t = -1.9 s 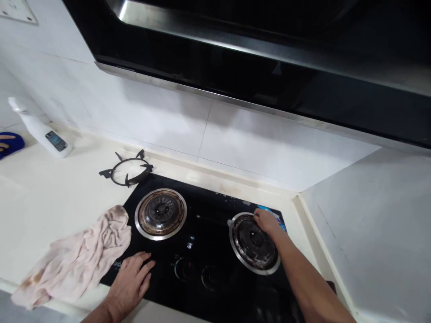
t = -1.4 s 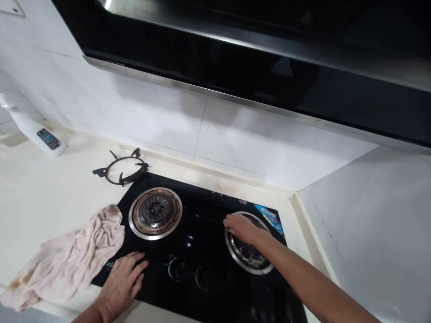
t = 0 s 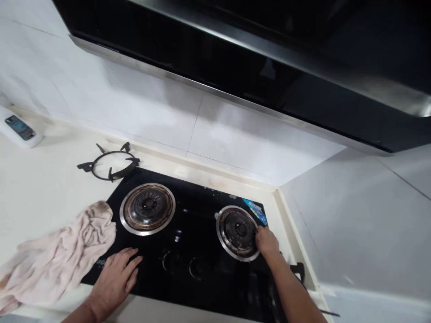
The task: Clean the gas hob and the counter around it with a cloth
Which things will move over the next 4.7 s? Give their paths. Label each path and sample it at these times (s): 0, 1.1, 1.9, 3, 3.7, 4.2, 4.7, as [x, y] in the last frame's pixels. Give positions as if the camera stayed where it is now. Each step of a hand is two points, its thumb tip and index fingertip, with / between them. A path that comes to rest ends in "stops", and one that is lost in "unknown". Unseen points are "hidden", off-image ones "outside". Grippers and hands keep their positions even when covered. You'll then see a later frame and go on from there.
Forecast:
dark steel wool scourer: [257, 230] hidden [239, 254] [231, 206] [227, 210] [224, 215] [232, 205]
left hand: [134, 267]/[142, 259] [134, 267]/[142, 259] [174, 261]/[180, 252] [231, 208]/[229, 207] [224, 212]/[225, 211] [224, 220]/[222, 218] [231, 205]/[231, 206]
right hand: [261, 232]/[258, 233] [219, 233]/[217, 232] [250, 250]/[246, 246] [248, 274]/[246, 266] stops

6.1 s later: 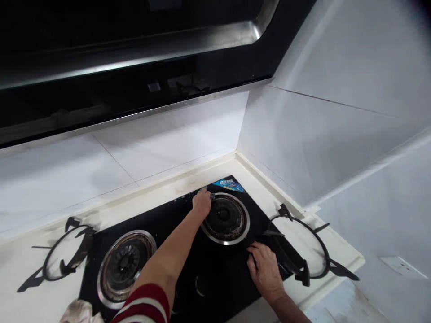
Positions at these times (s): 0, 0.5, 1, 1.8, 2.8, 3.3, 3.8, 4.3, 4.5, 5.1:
dark steel wool scourer: [211, 196] [219, 239] [209, 199] [204, 212] [218, 197] [207, 222] [228, 242] [243, 245] [239, 238] [201, 218]
left hand: [211, 198]/[211, 197] [217, 242]/[215, 240] [208, 200]/[209, 200] [202, 215]/[203, 215] [215, 200]/[218, 198] [206, 226]/[205, 225] [229, 251]/[226, 247] [242, 251]/[240, 240] [236, 248]/[236, 242] [199, 222]/[201, 213]

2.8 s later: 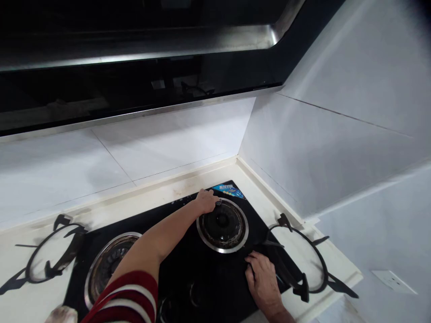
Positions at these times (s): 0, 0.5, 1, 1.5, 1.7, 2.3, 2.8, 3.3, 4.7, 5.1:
dark steel wool scourer: [218, 203] [205, 227] [226, 251] [242, 254] [238, 247] [200, 224] [206, 230] [229, 253] hidden [236, 251]
left hand: [215, 205]/[218, 203] [204, 232]/[203, 231] [227, 260]/[224, 255] [240, 261]/[238, 249] [234, 258]/[235, 251] [198, 227]/[200, 218] [205, 235]/[206, 231] [226, 259]/[228, 253] [237, 250]/[238, 249] [234, 257]/[237, 244]

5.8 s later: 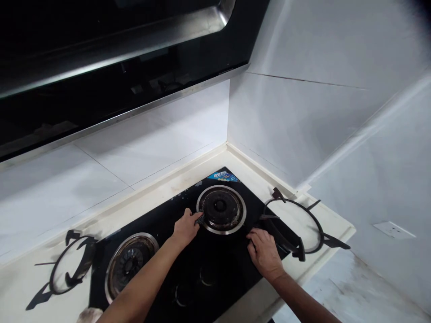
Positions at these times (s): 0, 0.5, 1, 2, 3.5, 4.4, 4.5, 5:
dark steel wool scourer: [200, 219] [203, 204] [206, 218] [240, 228] [203, 204] [220, 232] [213, 229] [200, 196]
left hand: [197, 224]/[202, 213] [199, 212]/[203, 202] [202, 225]/[204, 218] [236, 233]/[237, 225] [201, 209]/[204, 203] [216, 239]/[222, 232] [207, 235]/[213, 224] [200, 200]/[201, 196]

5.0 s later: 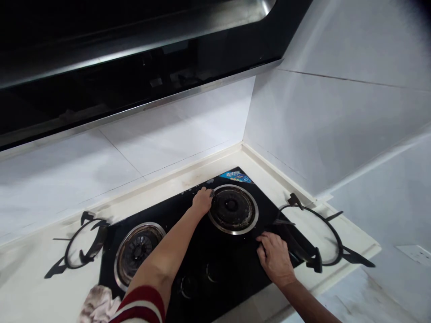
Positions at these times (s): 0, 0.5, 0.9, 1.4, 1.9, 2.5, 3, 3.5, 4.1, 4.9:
dark steel wool scourer: [211, 194] [213, 216] [233, 219] [260, 223] [248, 225] [234, 227] [245, 226] [209, 210] [211, 199] [229, 218]
left hand: [212, 197]/[212, 194] [213, 219]/[214, 218] [229, 234]/[230, 233] [260, 230]/[257, 225] [228, 239]/[233, 232] [232, 231]/[232, 226] [245, 239]/[245, 233] [207, 213]/[212, 210] [211, 205]/[211, 201] [229, 233]/[226, 228]

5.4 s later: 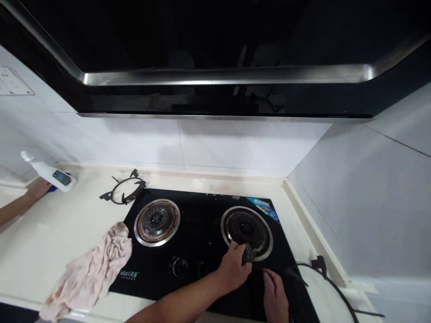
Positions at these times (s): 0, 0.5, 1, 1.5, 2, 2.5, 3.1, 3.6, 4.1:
dark steel wool scourer: [248, 254] [265, 259] [248, 208] [234, 210] hidden hidden [257, 216] [225, 215] [268, 236]
left hand: [247, 264]/[249, 252] [231, 285]/[240, 268] [167, 279]/[168, 267] [164, 263]/[163, 252] stops
right hand: [264, 275]/[261, 271] [271, 260]/[269, 248] [250, 210]/[245, 208] [239, 211]/[236, 211] [225, 221]/[224, 225] [228, 220]/[225, 224] [259, 219]/[258, 219] [228, 214]/[226, 215] [269, 236]/[270, 236]

